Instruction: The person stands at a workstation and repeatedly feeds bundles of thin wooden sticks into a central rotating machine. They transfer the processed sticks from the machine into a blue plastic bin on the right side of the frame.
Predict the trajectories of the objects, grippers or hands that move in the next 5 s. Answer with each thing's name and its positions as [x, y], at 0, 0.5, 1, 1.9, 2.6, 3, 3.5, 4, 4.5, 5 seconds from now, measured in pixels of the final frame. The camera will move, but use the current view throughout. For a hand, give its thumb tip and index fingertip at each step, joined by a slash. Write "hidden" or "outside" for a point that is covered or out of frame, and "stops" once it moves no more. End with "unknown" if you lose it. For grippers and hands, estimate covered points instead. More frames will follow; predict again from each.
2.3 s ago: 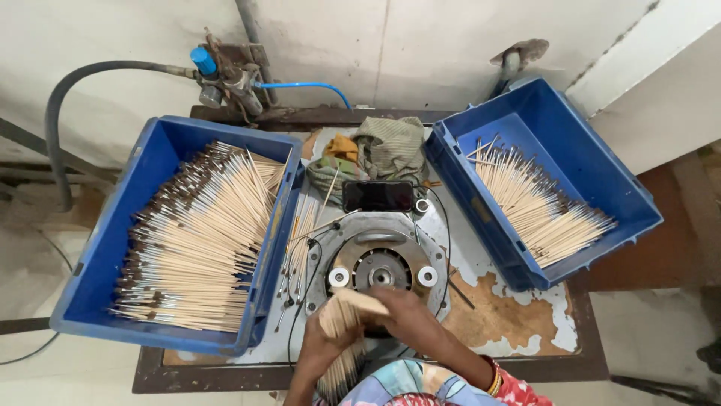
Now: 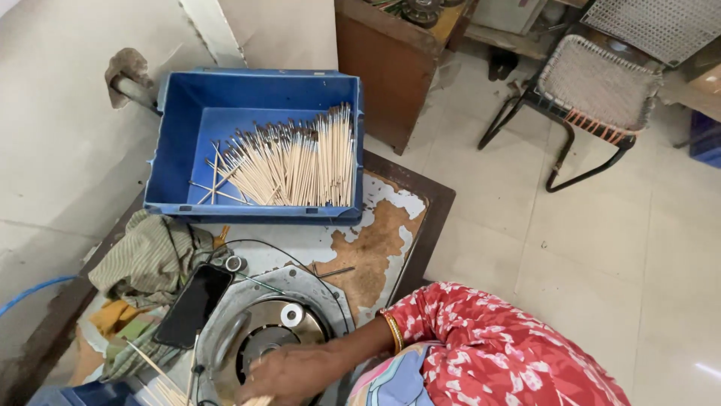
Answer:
small bundle of wooden-handled paintbrushes: [261, 399] [269, 370] outside [256, 344] [259, 379] [250, 344] [247, 342] [244, 380] [247, 351] [253, 379]
right hand: [277, 385]/[260, 386] [276, 356]/[273, 353] [283, 402]/[261, 400] [269, 352]/[261, 347] [269, 383]/[264, 369] [264, 332]/[245, 334] [258, 346]/[249, 338] [252, 390]/[241, 377] [261, 335]/[234, 335] [262, 383]/[254, 371]

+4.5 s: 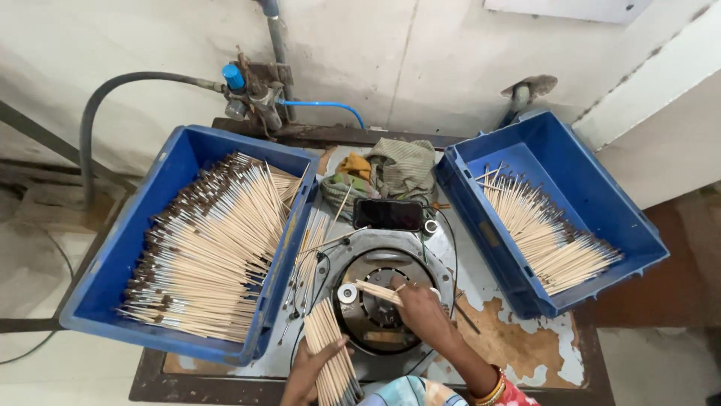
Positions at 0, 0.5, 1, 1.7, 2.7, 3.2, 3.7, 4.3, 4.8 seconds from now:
large bundle of wooden-handled paintbrushes: [330, 355] [342, 352] [335, 359] [331, 363] [340, 356] [335, 341] [338, 354] [323, 346] [339, 344]
small bundle of wooden-handled paintbrushes: [386, 294] [387, 313] [387, 301] [384, 302] [377, 323] [394, 295] [387, 306] [385, 292] [404, 291]
left hand: [343, 340]/[339, 332] [363, 340]/[358, 320] [351, 347]/[345, 334] [344, 346]/[341, 336] [362, 348]/[356, 327] [349, 332]/[344, 322] [357, 345]/[349, 326] [334, 341]/[328, 327] [354, 336]/[344, 322]
right hand: [403, 300]/[396, 278] [388, 323]/[392, 311] [394, 312]/[386, 297] [396, 302]/[392, 291] [380, 331]/[379, 313] [409, 304]/[406, 292] [380, 317]/[385, 304] [397, 301]/[394, 286] [406, 304]/[405, 290]

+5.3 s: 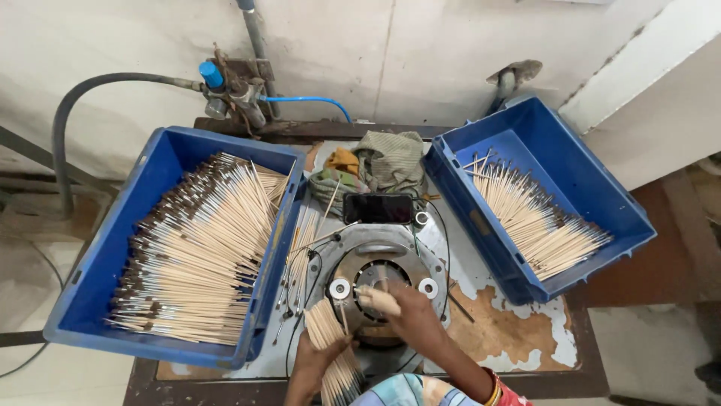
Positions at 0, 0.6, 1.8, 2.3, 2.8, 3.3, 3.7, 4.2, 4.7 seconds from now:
small bundle of wooden-handled paintbrushes: [381, 301] [382, 296] [364, 332] [379, 294] [402, 296] [381, 298] [382, 296] [367, 330] [378, 294]
left hand: [349, 339]/[345, 328] [340, 346]/[337, 337] [363, 346]/[358, 322] [338, 349]/[332, 339] [356, 338]/[349, 328] [352, 341]/[343, 324] [351, 340]/[346, 330] [366, 344]/[360, 321] [334, 345]/[328, 338]
right hand: [379, 311]/[379, 294] [398, 303]/[392, 284] [371, 337]/[371, 323] [391, 303]/[388, 286] [396, 308]/[394, 293] [380, 308]/[379, 292] [399, 304]/[391, 283] [370, 336]/[371, 319] [391, 305]/[387, 281]

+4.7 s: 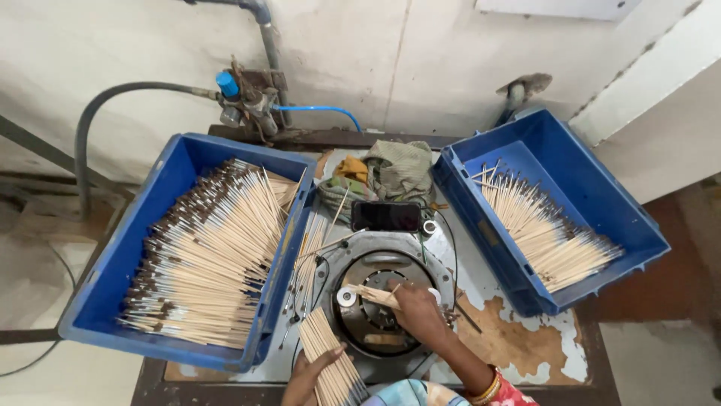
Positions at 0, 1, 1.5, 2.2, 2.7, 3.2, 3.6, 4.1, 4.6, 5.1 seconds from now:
large bundle of wooden-handled paintbrushes: [331, 360] [335, 359] [339, 357] [335, 359] [340, 356] [332, 356] [347, 359] [328, 365] [333, 353] [327, 368]
small bundle of wooden-handled paintbrushes: [382, 298] [383, 308] [390, 300] [390, 299] [375, 324] [387, 300] [375, 340] [384, 303] [395, 300] [392, 307]
left hand: [337, 348]/[331, 342] [352, 351]/[345, 334] [345, 341]/[336, 335] [349, 344]/[344, 336] [360, 354]/[356, 331] [341, 349]/[337, 344] [364, 356]/[362, 336] [337, 350]/[332, 342] [352, 342]/[345, 335] [339, 356]/[333, 345]
right hand: [394, 309]/[390, 285] [381, 319]/[384, 305] [405, 307]/[398, 286] [404, 309]/[400, 291] [375, 337]/[373, 316] [401, 308]/[394, 284] [377, 349]/[380, 333] [396, 306]/[390, 288] [402, 309]/[400, 293] [399, 312]/[395, 295]

